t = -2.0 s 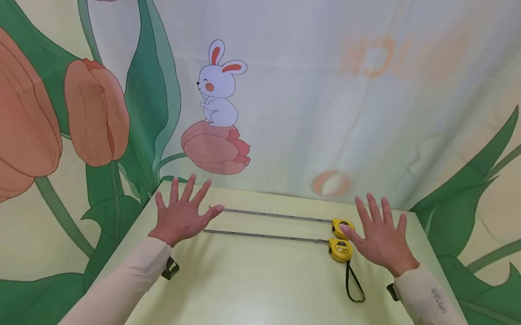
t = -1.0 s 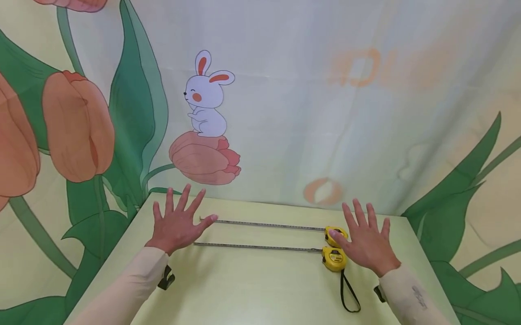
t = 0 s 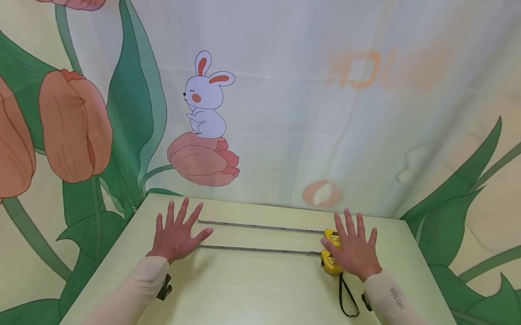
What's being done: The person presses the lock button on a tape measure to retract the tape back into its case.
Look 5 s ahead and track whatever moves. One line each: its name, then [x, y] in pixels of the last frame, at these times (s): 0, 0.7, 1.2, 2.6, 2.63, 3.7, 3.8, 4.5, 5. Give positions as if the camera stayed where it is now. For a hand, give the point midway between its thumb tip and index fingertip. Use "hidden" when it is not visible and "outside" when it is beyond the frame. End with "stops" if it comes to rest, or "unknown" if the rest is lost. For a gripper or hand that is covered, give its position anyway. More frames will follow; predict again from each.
yellow tape measure with black strap: [331, 263] [331, 263] [331, 263] [331, 263] [331, 263] [324, 262] [324, 262] [331, 259] [339, 255]
left hand: [207, 212] [206, 224] [205, 231] [203, 241] [203, 241] [199, 239] [199, 238] [195, 234] [190, 229]

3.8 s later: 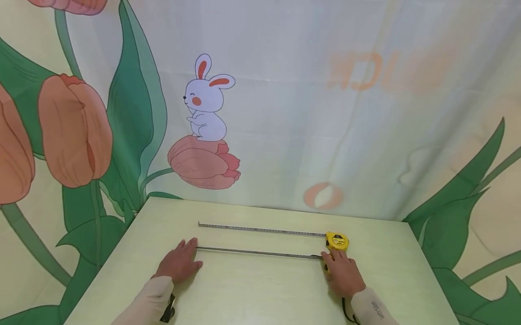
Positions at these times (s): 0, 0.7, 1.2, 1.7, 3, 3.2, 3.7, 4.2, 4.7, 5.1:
yellow tape measure with black strap: [326, 266] [335, 263] [343, 259] [353, 256] [360, 252] [361, 252] [364, 251] [360, 249] stops
left hand: [200, 241] [195, 238] [190, 233] [187, 225] [178, 220] stops
right hand: [312, 254] [316, 251] [321, 245] [326, 246] [330, 239] stops

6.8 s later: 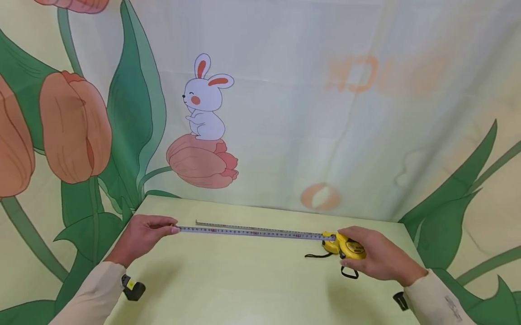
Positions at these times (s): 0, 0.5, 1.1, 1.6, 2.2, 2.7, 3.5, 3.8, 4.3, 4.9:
yellow tape measure with black strap: [351, 247] [350, 246] [349, 246] [347, 246] [345, 247] [343, 244] [338, 244] [336, 243] stops
right hand: [324, 238] [324, 237] [324, 237] [322, 237] [320, 237] [317, 235] [314, 234] [312, 235] stops

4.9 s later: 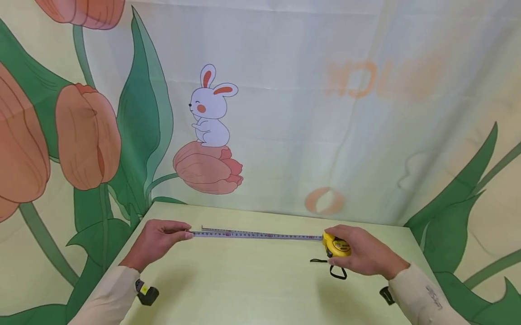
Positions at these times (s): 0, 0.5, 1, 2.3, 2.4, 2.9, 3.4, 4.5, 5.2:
left hand: [195, 224] [195, 224] [199, 224] [201, 225] [201, 225] [202, 225] [202, 226] stops

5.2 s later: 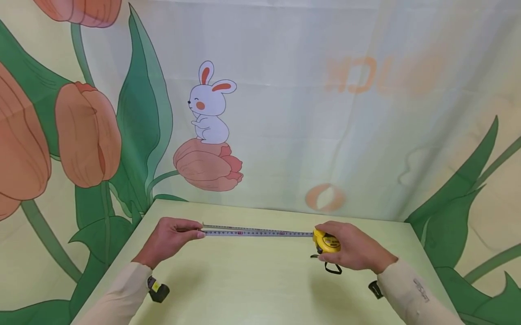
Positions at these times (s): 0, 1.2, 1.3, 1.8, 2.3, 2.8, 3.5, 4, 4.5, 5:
yellow tape measure with black strap: [327, 241] [326, 241] [325, 242] [323, 241] [322, 241] [322, 240] [320, 239] [319, 239] stops

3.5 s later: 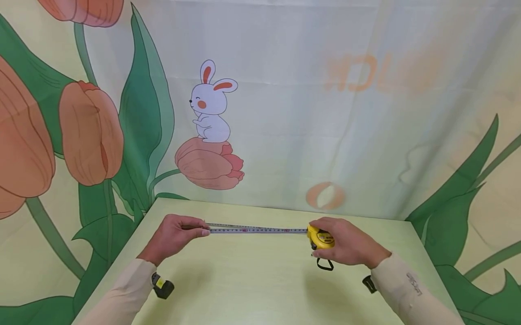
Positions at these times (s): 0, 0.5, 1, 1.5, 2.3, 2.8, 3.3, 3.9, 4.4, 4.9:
yellow tape measure with black strap: [321, 237] [319, 237] [317, 237] [315, 237] [314, 236] [313, 237] [312, 236] [309, 236] stops
right hand: [299, 232] [298, 232] [296, 231] [295, 232] [294, 232] [293, 232] [292, 231] [289, 232] stops

